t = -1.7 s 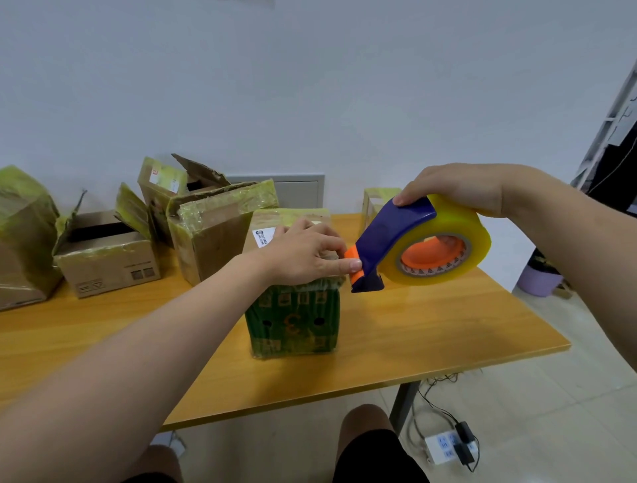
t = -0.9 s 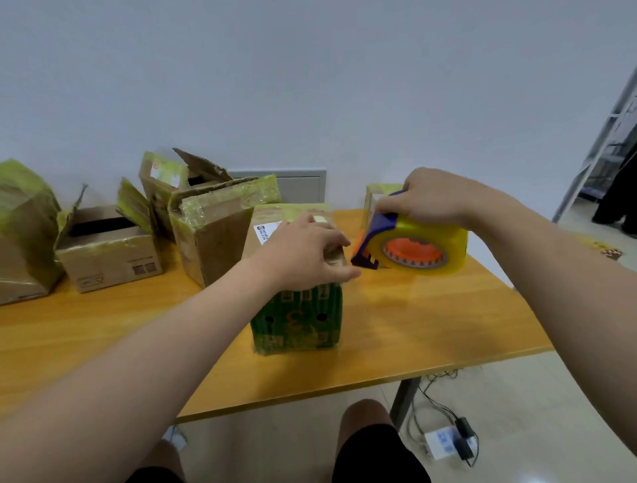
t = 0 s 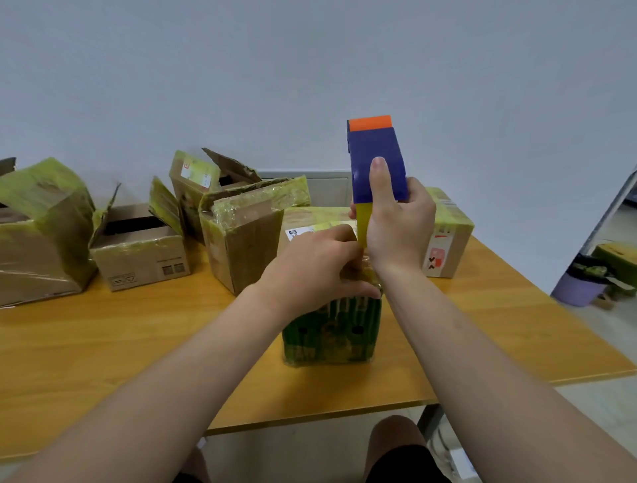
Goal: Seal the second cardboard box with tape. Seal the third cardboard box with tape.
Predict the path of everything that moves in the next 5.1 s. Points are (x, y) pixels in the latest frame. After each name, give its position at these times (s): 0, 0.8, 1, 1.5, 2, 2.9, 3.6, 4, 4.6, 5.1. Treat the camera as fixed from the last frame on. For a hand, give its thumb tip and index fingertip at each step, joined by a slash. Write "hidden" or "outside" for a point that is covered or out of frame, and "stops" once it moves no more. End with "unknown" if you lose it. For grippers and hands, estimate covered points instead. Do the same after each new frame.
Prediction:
blue and orange tape dispenser with yellow tape: (378, 184) (342, 187) (351, 187) (356, 186) (363, 188) (430, 197) (501, 228) (476, 215) (421, 166) (366, 181)
green printed cardboard box: (329, 289) (318, 266) (321, 265) (321, 257) (320, 264) (380, 267) (407, 213) (408, 197) (377, 201) (377, 201)
narrow brown cardboard box with yellow tape: (251, 234) (251, 234) (251, 234) (251, 234) (251, 234) (251, 234) (251, 234) (251, 234) (262, 233) (265, 268)
left hand: (380, 285)/(360, 262) (279, 259)/(303, 259) (276, 262)/(302, 261) (291, 248)/(317, 253) (346, 286)/(332, 232) (357, 291)/(331, 233) (380, 235)/(353, 199) (382, 223)/(361, 187) (289, 210)/(268, 177) (274, 253)/(270, 238)
right hand: (379, 155)/(370, 182) (340, 179)/(332, 203) (349, 176)/(337, 197) (354, 177)/(342, 192) (366, 177)/(349, 194) (440, 187)/(412, 200) (501, 219)/(490, 230) (479, 206)/(470, 215) (416, 163)/(409, 172) (363, 171)/(356, 186)

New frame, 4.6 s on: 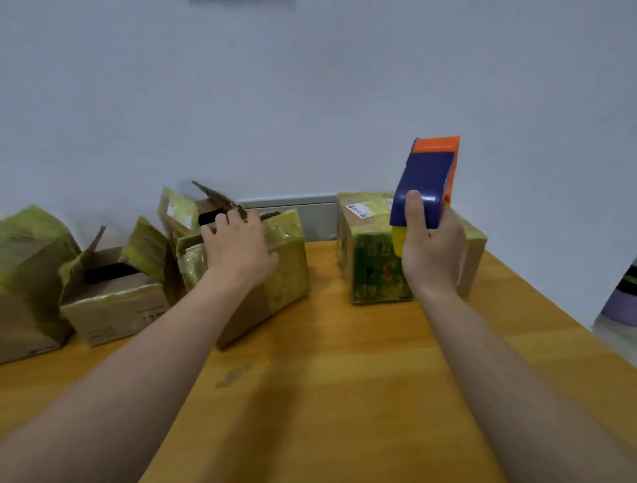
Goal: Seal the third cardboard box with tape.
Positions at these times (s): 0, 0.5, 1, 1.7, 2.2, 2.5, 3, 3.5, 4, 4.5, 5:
blue and orange tape dispenser with yellow tape: (423, 196) (350, 224) (330, 252) (336, 253) (295, 238) (225, 286) (226, 280) (244, 288) (236, 291) (249, 290) (246, 290)
narrow brown cardboard box with yellow tape: (249, 274) (243, 326) (235, 339) (227, 353) (232, 353) (233, 359) (238, 370) (249, 374) stops
left hand: (275, 249)/(250, 214) (244, 315)/(242, 294) (211, 350)/(196, 352) (196, 320)/(159, 291) (193, 308)/(181, 317) (181, 320)/(183, 323) (180, 345)/(186, 326) (183, 319)/(208, 313) (178, 311)/(204, 313) (173, 291)/(198, 286) (183, 315)/(197, 296)
right hand: (416, 194)/(410, 203) (344, 213)/(339, 229) (324, 241)/(318, 262) (333, 229)/(322, 265) (303, 202)/(293, 242) (223, 232)/(224, 268) (231, 249)/(224, 257) (245, 247)/(248, 260) (231, 243)/(237, 272) (245, 244)/(251, 263) (245, 244)/(247, 264)

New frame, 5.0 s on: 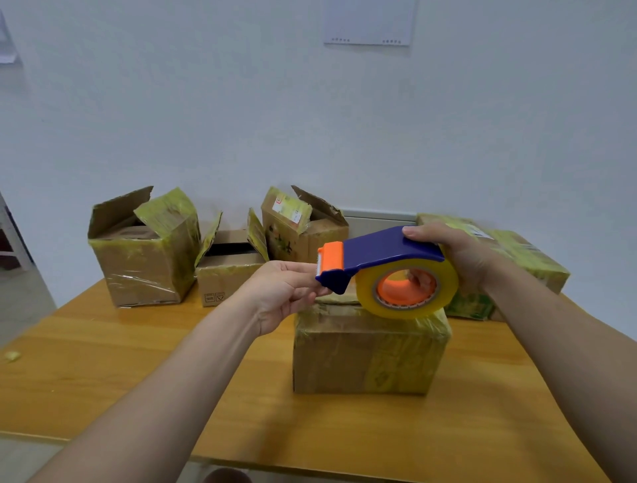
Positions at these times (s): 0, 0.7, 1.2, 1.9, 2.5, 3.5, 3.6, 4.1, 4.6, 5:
blue and orange tape dispenser with yellow tape: (393, 271) (404, 271) (391, 267) (385, 265) (388, 269) (415, 273) (421, 274) (421, 279) (427, 278) (437, 285)
narrow brown cardboard box with yellow tape: (368, 342) (368, 342) (368, 342) (368, 342) (368, 342) (358, 344) (350, 344) (343, 344) (341, 343) (334, 347)
left hand: (323, 285)/(332, 273) (305, 287)/(305, 285) (304, 287)/(301, 280) (303, 285)/(305, 265) (315, 240)/(331, 237) (342, 347)/(344, 280) (332, 346)/(337, 282) (381, 356)/(357, 292) (374, 351)/(359, 278) (367, 355)/(356, 281)
right hand: (402, 236)/(393, 253) (388, 234)/(385, 253) (359, 232)/(369, 251) (353, 240)/(367, 257) (348, 242)/(369, 257) (405, 238)/(403, 257) (410, 238)/(411, 258) (393, 231)/(400, 250) (414, 235)/(405, 247) (427, 242)/(416, 253)

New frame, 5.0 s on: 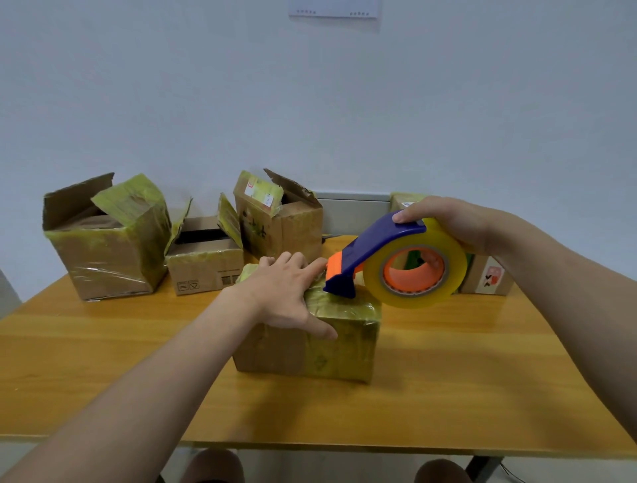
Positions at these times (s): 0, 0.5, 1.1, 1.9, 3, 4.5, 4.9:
blue and orange tape dispenser with yellow tape: (402, 259) (406, 261) (427, 260) (452, 257) (477, 269) (463, 270) (448, 314)
left hand: (337, 331)/(328, 261) (403, 301)/(349, 279) (397, 307)/(351, 271) (391, 299)/(369, 279) (398, 315)/(392, 274) (390, 329)/(393, 263) (412, 323)/(392, 263)
right hand: (390, 217)/(383, 230) (380, 216)/(385, 235) (401, 217)/(404, 239) (430, 208)/(424, 234) (453, 225)/(443, 241) (409, 230)/(438, 247) (392, 286)/(434, 292)

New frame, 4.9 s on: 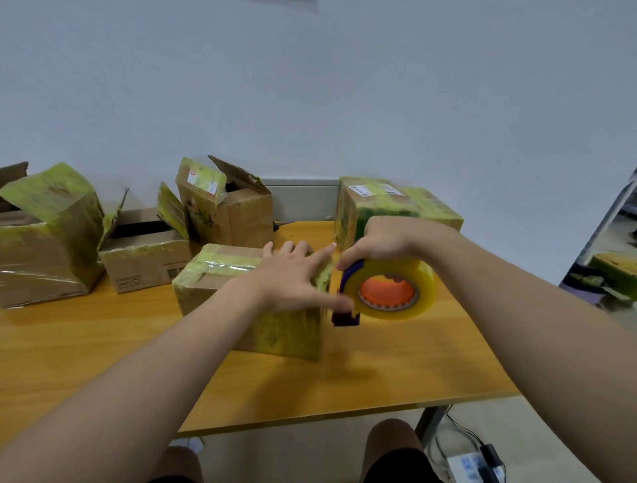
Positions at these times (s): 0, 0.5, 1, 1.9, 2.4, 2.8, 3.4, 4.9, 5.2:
blue and orange tape dispenser with yellow tape: (383, 286) (372, 211) (317, 190) (315, 207) (325, 213) (330, 213) (335, 213) (382, 218) (382, 227)
narrow brown cardboard box with yellow tape: (254, 302) (255, 305) (255, 300) (263, 309) (264, 309) (269, 309) (274, 308) (313, 299) (310, 295)
left hand: (351, 298)/(336, 244) (321, 233)/(308, 229) (318, 272)/(290, 244) (268, 298)/(265, 255) (214, 270)/(198, 249) (280, 258)/(278, 236) (268, 309)/(271, 250) (320, 298)/(329, 277) (314, 304)/(321, 262)
right hand: (332, 265)/(370, 267) (366, 168)/(375, 208) (311, 166)/(308, 189) (315, 191)/(313, 215) (327, 204)/(326, 209) (334, 208)/(330, 211) (347, 203)/(336, 206) (391, 173)/(376, 189) (397, 187)/(374, 201)

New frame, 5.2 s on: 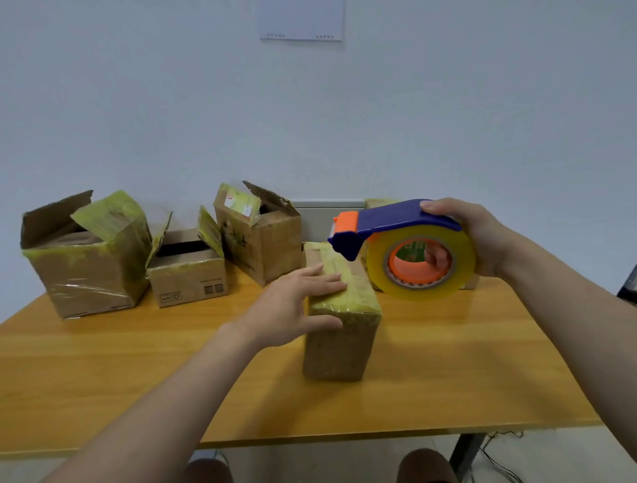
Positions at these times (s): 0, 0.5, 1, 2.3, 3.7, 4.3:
blue and orange tape dispenser with yellow tape: (409, 247) (396, 259) (394, 265) (416, 291) (454, 288) (423, 269)
narrow brown cardboard box with yellow tape: (340, 311) (326, 317) (326, 317) (326, 317) (337, 311) (331, 309)
left hand: (343, 320)/(349, 280) (316, 243)/(332, 259) (314, 262)/(322, 267) (298, 302)/(278, 286) (390, 285)/(384, 288) (377, 301)/(351, 290)
right hand: (423, 209)/(401, 222) (415, 230)/(387, 231) (414, 237)/(387, 242) (401, 256)/(398, 274) (426, 271)/(437, 281) (379, 246)/(415, 254)

